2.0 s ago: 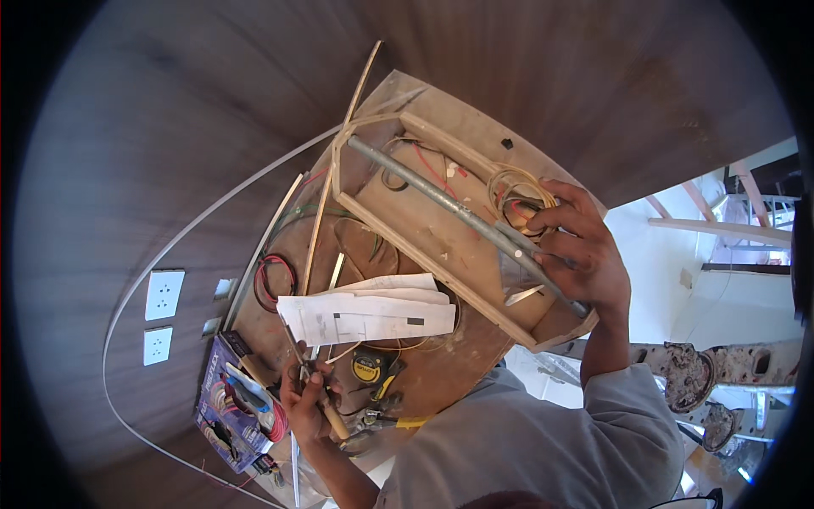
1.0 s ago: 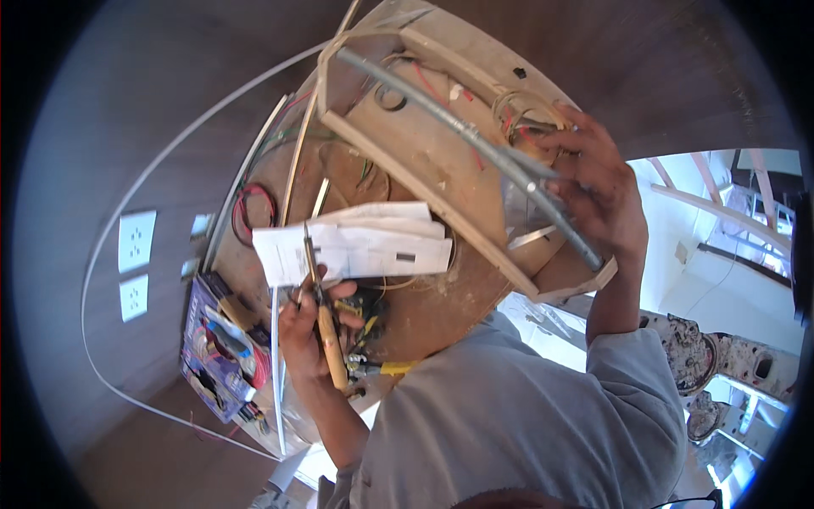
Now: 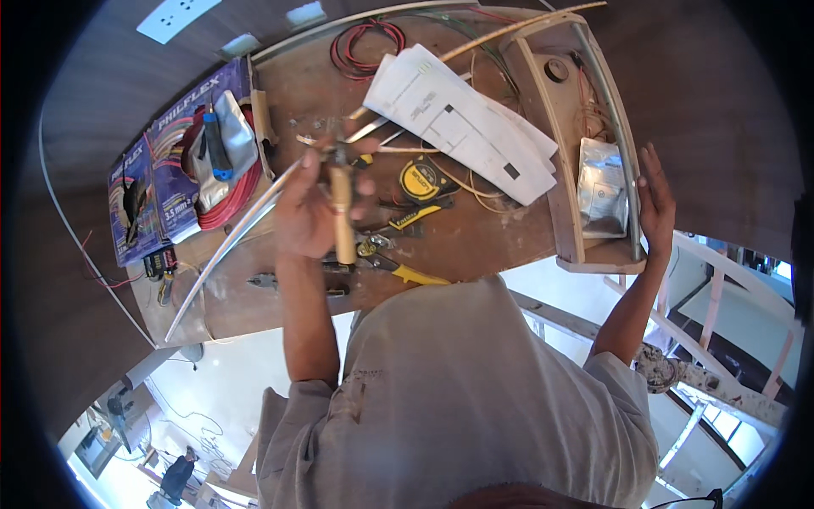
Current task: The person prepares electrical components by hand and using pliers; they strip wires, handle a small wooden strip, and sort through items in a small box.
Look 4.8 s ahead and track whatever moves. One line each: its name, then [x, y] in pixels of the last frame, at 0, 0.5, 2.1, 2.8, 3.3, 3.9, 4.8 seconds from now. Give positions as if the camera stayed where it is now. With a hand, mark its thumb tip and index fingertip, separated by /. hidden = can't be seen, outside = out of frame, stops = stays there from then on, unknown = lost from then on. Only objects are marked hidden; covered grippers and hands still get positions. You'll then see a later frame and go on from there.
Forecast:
wooden-handled soldering iron: [340, 188] [252, 197] [370, 179] [370, 179] [370, 179] [370, 179] hidden
silver foil pouch: [603, 188] [603, 188] [737, 157] [373, 221] [388, 235] [375, 228] [272, 175]
small loose coil of LED strip: [598, 123] [598, 123] [741, 117] [412, 165] [519, 89] [475, 85] [475, 85]
thick coil of yellow LED strip: hidden hidden hidden hidden [388, 226] [408, 224] [538, 133]
left hand: [299, 149]/[347, 121] [231, 170]/[255, 129] [448, 195]/[462, 111] [381, 237]/[371, 202] [368, 238]/[365, 202] [363, 234]/[372, 192] [185, 183]/[186, 171]
right hand: [643, 174]/[645, 148] [630, 178]/[631, 168] [731, 181]/[740, 171] [477, 230]/[479, 202] [518, 145]/[520, 123] [460, 252]/[438, 209] [538, 140]/[536, 137]

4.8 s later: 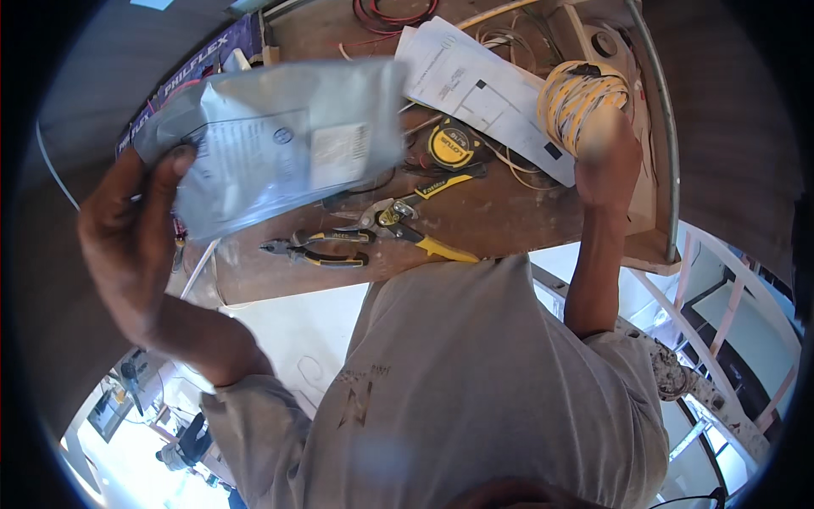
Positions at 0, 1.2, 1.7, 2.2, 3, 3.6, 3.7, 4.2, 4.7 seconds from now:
silver foil pouch: [280, 143] [360, 184] [353, 191] stops
thick coil of yellow LED strip: [582, 108] [538, 135] [530, 132] [532, 126] [679, 173] [665, 165] [666, 164] [645, 181] [652, 168]
left hand: [180, 158]/[181, 145] [360, 186]/[322, 142] [337, 83]/[353, 62] [368, 73]/[356, 69] [517, 80]/[513, 66] [625, 105]/[616, 81] [631, 110]/[623, 85] [367, 76]/[359, 45] [284, 243]/[262, 221]
right hand: [582, 116]/[580, 112] [558, 127]/[552, 132] [551, 117]/[544, 124] [553, 117]/[548, 128] [693, 183]/[688, 177] [676, 173]/[678, 177] [678, 174]/[679, 178] [662, 177]/[669, 175] [660, 163]/[676, 135]

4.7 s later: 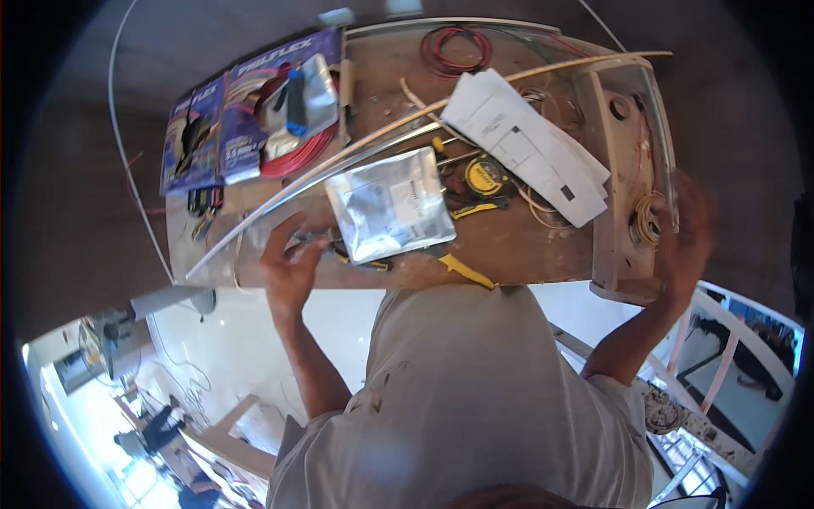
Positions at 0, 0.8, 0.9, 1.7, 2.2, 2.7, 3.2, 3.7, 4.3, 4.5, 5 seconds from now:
silver foil pouch: [390, 204] [438, 201] [456, 219] [450, 213] [441, 207] [452, 217] [445, 203] [436, 195] [443, 193] [427, 184] [434, 193]
thick coil of yellow LED strip: [650, 219] [650, 219] [650, 219] [651, 217] [704, 220] [546, 216] [505, 210] [470, 183] [465, 181] [456, 169] [450, 168]
left hand: [319, 234]/[302, 210] [380, 261]/[347, 198] [412, 278]/[377, 192] [456, 270]/[468, 174] [431, 274]/[487, 193] [438, 263]/[461, 171] [448, 248]/[464, 162] [449, 228]/[425, 133] [455, 220]/[437, 126] [455, 208]/[417, 117] [460, 211]/[422, 119]
right hand: [656, 203]/[671, 179] [488, 230]/[499, 229] [491, 246]/[502, 244] [658, 210]/[667, 225] [715, 223]/[729, 219] [578, 214]/[584, 170] [524, 190]/[524, 167] [483, 173]/[484, 136] [460, 163]/[482, 132] [457, 212]/[486, 136] [458, 210]/[492, 155]

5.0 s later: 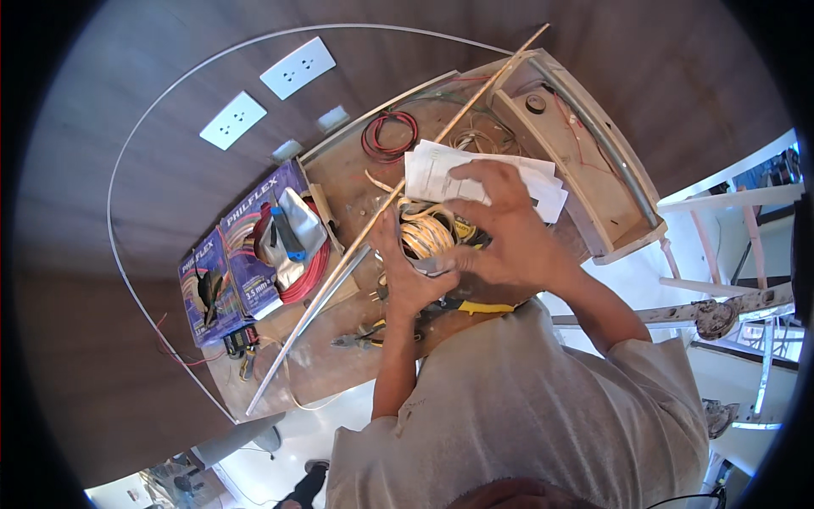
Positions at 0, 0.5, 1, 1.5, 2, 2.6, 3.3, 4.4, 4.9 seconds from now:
silver foil pouch: [426, 258] [416, 251] [469, 229] [451, 233] [662, 96] [598, 155] stops
long thin wooden strip: [392, 197] [392, 197] [392, 197] [392, 197] [392, 197] [392, 197] [392, 197] [392, 197] [382, 252]
short LED strip piece: [287, 379] [287, 379] [287, 379] [287, 379] [287, 379] [287, 379] [287, 379] [278, 380] [280, 364]
left hand: [454, 262]/[390, 206] [456, 258]/[385, 213] [498, 276]/[459, 199] [492, 280]/[448, 212] [419, 312]/[355, 268] [414, 353]/[377, 333] [330, 420]/[324, 415] [300, 423]/[288, 414] [281, 402]/[274, 392]
right hand: [445, 259]/[450, 207] [421, 272]/[425, 210] [501, 214]/[508, 194] [465, 232]/[478, 208] [667, 96]/[682, 89] [615, 99]/[617, 97] [385, 409]/[380, 402] [292, 378]/[293, 371] [310, 305]/[310, 296]

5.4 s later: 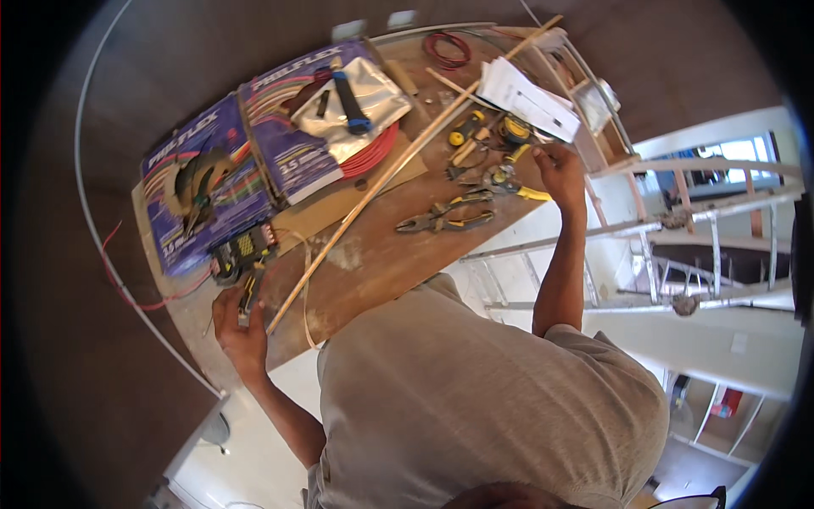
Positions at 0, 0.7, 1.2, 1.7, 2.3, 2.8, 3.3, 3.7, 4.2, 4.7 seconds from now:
yellow and black screwdriver: [467, 127] [467, 127] [467, 127] [467, 127] [470, 135] [466, 86] [270, 152] [266, 157] [268, 157] [239, 199]
left hand: [255, 302]/[242, 284] [248, 284]/[235, 270] [253, 295]/[242, 283] [241, 291]/[232, 282] [243, 293]/[231, 283] [278, 241]/[256, 235] [270, 246]/[254, 236] stops
right hand: [534, 149]/[535, 148] [501, 162]/[505, 160] [402, 158]/[403, 152] [456, 187]/[459, 183] [481, 140]/[462, 126] [505, 72]/[483, 49] [277, 165]/[268, 115] [273, 166]/[263, 114] [275, 167]/[264, 117] [239, 193]/[235, 149]

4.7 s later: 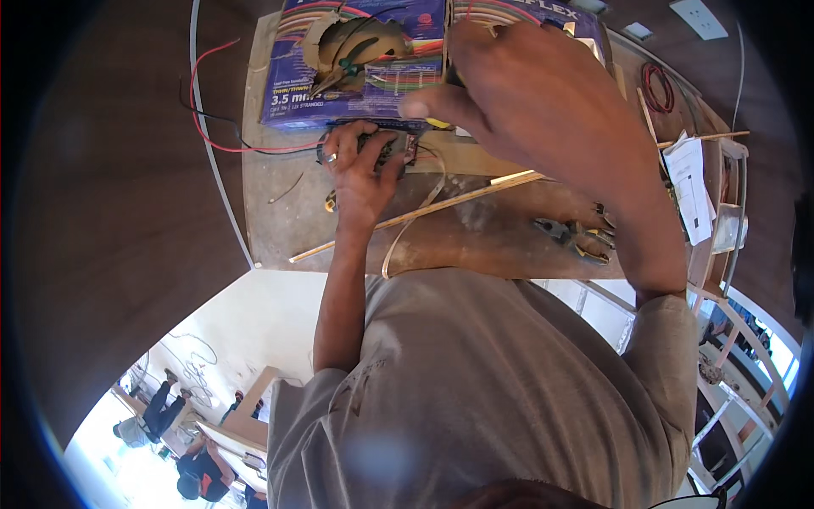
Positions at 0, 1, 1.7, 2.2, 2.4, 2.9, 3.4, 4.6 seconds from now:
yellow and black screwdriver: [444, 112] [452, 97] [514, 100] hidden hidden hidden [446, 106] [510, 64]
short LED strip piece: [422, 207] [422, 207] [422, 207] [422, 207] [422, 207] [422, 207] [422, 207] [471, 211]
black power supply with wires: [370, 146] [373, 143] [371, 146] [361, 149] [357, 158] [370, 146] [374, 142] [371, 135]
left hand: [402, 156]/[393, 135] [396, 156]/[391, 133] [399, 156]/[390, 136] [387, 158]/[383, 137] [388, 161]/[382, 140] [394, 158]/[390, 132] [401, 156]/[392, 131] [478, 269]/[475, 260]
right hand: [439, 101]/[464, 49] [465, 107]/[431, 66] [512, 115]/[504, 79] [443, 125]/[428, 99] [430, 132]/[412, 113] [446, 136]/[425, 105] [454, 106]/[412, 84] [432, 155]/[431, 138]

